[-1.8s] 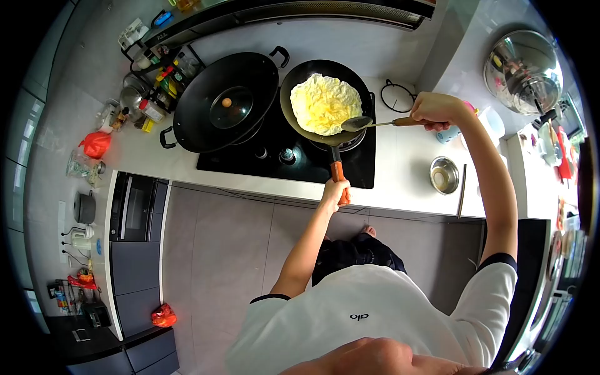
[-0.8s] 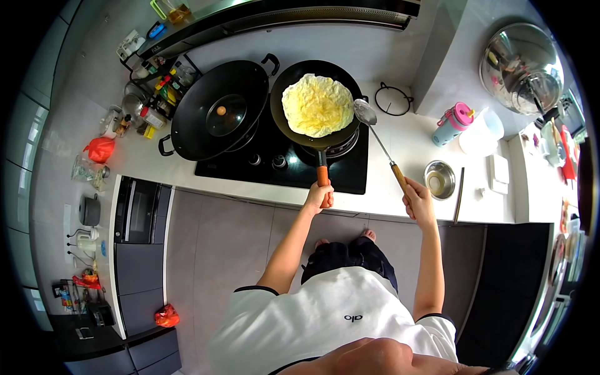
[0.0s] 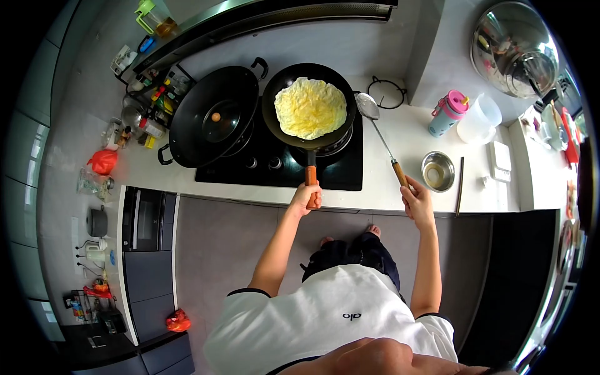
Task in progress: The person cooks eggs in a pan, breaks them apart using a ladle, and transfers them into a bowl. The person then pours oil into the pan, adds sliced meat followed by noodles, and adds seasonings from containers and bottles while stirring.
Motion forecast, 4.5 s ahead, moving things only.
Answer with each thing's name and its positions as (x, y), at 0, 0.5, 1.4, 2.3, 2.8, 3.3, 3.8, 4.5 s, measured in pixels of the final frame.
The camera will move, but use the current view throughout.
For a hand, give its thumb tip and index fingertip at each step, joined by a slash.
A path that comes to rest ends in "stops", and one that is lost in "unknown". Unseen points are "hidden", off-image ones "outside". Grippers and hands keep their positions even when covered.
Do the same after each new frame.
black frying pan with orange handle: (309, 108) (311, 114) (315, 115) (322, 116) (304, 113) (308, 110) (306, 111) (315, 110)
metal ladle with wooden handle: (384, 142) (389, 143) (397, 143) (401, 140) (386, 145) (390, 137) stops
yellow egg omelette: (310, 108) (312, 119) (317, 121) (325, 121) (306, 118) (308, 116) (308, 116) (319, 115)
left hand: (320, 189)/(317, 184) (307, 189)/(300, 189) (304, 187)/(299, 185) (303, 175)/(299, 179) (283, 169)/(277, 170) (275, 163)/(280, 163) (282, 163)/(288, 164) (301, 179)/(306, 176)

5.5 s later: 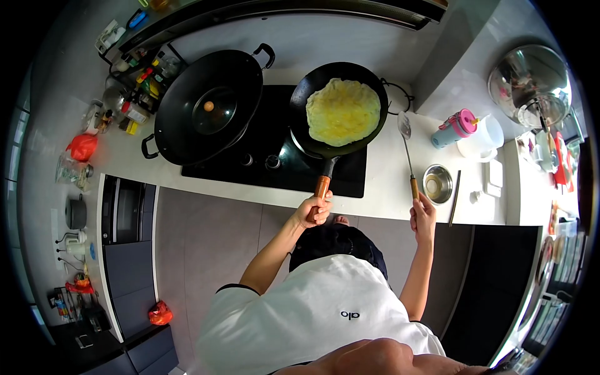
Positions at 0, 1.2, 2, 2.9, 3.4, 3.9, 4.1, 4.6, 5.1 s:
black frying pan with orange handle: (338, 111) (335, 106) (322, 107) stops
metal ladle with wooden handle: (409, 159) (417, 148) (364, 138) (319, 154) (318, 140) (297, 147) (293, 137) (296, 111) (375, 117)
yellow egg omelette: (343, 112) (338, 104) (323, 105) stops
left hand: (324, 204)/(327, 197) (332, 198)/(332, 191) (334, 198)/(332, 191) (342, 196)/(338, 190) (342, 197)/(339, 190) (342, 191)/(343, 194) (340, 187)/(342, 195) (342, 197)/(339, 190) (342, 197)/(339, 191)
right hand: (415, 200)/(415, 192) (427, 206)/(432, 191) (401, 141)/(409, 144) (355, 173)/(364, 178) (355, 149)/(357, 154) (316, 181)/(322, 182) (308, 171)/(311, 177) (325, 151)/(323, 150) (406, 133)/(402, 129)

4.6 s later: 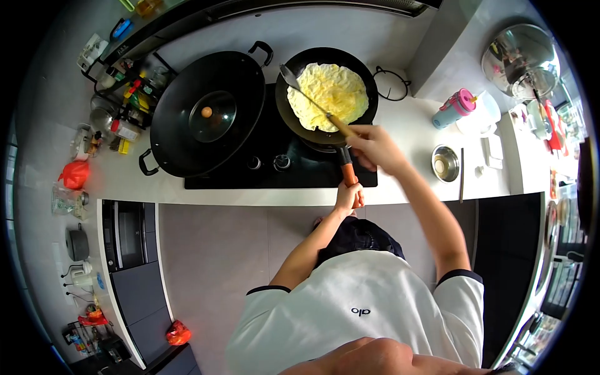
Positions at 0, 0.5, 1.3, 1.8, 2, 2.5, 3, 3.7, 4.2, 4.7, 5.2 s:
metal ladle with wooden handle: (314, 103) (395, 102) (386, 82) (390, 92) (391, 96) (381, 97) (371, 113) (390, 98) (377, 122) (370, 121) (369, 124)
yellow egg omelette: (328, 97) (327, 97) (328, 98) (331, 104) (331, 106) (329, 107) (325, 107) (352, 69) (328, 113) stops
left hand: (361, 186)/(356, 180) (361, 186)/(356, 181) (359, 188)/(355, 181) (328, 195)/(325, 190) (313, 193)/(311, 189) (289, 187)/(290, 181) stops
right hand: (350, 141)/(345, 140) (427, 115)/(421, 112) (424, 93)/(414, 90) (430, 87)/(421, 88) (430, 90)/(424, 90) (426, 90)/(412, 85) (408, 127)/(396, 115) (416, 140)/(411, 120) (408, 168)/(407, 148) (409, 145)/(402, 139) (408, 149)/(400, 143)

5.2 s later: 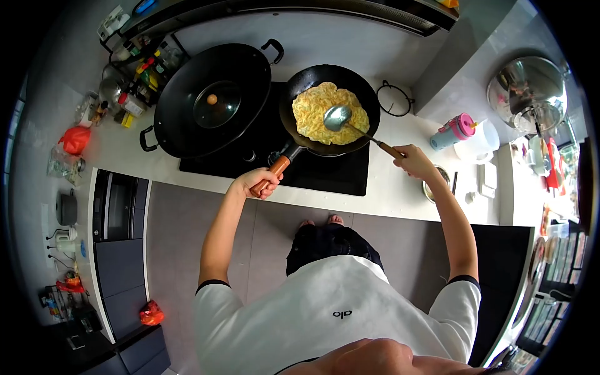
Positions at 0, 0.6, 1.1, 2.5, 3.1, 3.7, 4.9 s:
metal ladle with wooden handle: (364, 133) (380, 130) (375, 130) (354, 129) (340, 140) (365, 135) (354, 135)
left hand: (278, 181)/(279, 179) (280, 182)/(281, 179) (301, 190)/(301, 185) (309, 193)/(309, 187) stops
right hand: (397, 163)/(392, 156) (415, 152)/(413, 153) (400, 162)/(399, 156) (373, 167)/(372, 156) (366, 178)/(363, 167) (379, 174)/(381, 165) (372, 179)/(373, 166)

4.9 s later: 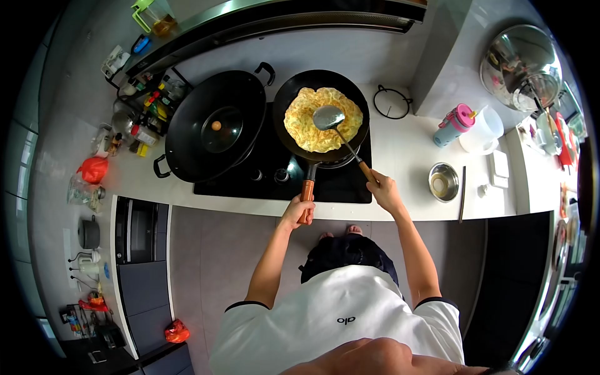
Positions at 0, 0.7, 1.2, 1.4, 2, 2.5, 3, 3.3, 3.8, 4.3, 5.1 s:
black frying pan with orange handle: (321, 117) (315, 119) (322, 128) (329, 132) (331, 124) (327, 117) (330, 113) (331, 112) (337, 119) (334, 130) (321, 124)
metal ladle with wooden handle: (347, 144) (396, 150) (413, 156) (413, 159) (379, 138) (375, 140) (381, 140) (380, 138) (390, 135) (399, 128) (340, 148)
yellow egg omelette: (322, 119) (316, 122) (323, 135) (331, 139) (332, 128) (329, 117) (332, 113) (333, 113) (341, 122) (336, 138) (316, 133)
left hand: (314, 205)/(312, 199) (316, 206)/(313, 204) (298, 204)/(294, 200) (291, 198)/(291, 196) (310, 208)/(313, 203) (321, 205)/(322, 200) (312, 199)/(311, 194) (312, 198)/(310, 194) (311, 206)/(307, 202) (282, 192)/(281, 193) (302, 207)/(298, 203)
right hand: (369, 185)/(370, 172) (406, 197)/(409, 183) (415, 201)/(419, 189) (418, 202)/(420, 192) (411, 181)/(408, 162) (400, 187)/(402, 168) (403, 188)/(405, 170) (403, 186)/(405, 169) (409, 186)/(413, 168) (417, 186)/(422, 167) (380, 183)/(365, 162)

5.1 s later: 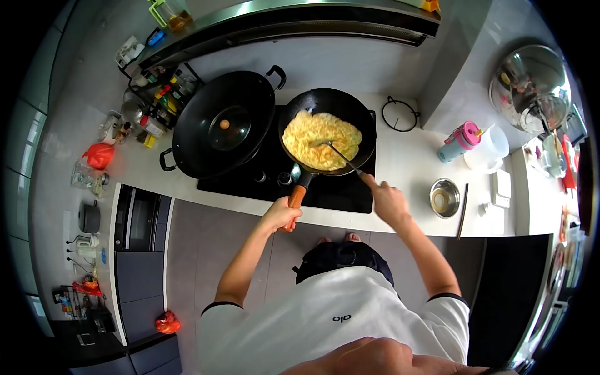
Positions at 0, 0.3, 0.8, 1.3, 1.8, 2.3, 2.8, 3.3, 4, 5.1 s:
metal ladle with wooden handle: (344, 157) (343, 150) (336, 155) (374, 144) (342, 159) (358, 167) (336, 160) (368, 153) (351, 162) (352, 148)
yellow egg omelette: (322, 141) (328, 135) (328, 134) (334, 130) (322, 139) (319, 139) (329, 127) (329, 129) (324, 140) (326, 143)
right hand: (380, 195)/(368, 173) (380, 183)/(368, 163) (372, 187)/(361, 168) (397, 185)/(390, 163) (375, 192)/(366, 173) (388, 195)/(378, 176) (368, 191)/(359, 173) (391, 186)/(385, 168) (383, 193)/(372, 175) (377, 188)/(366, 167)

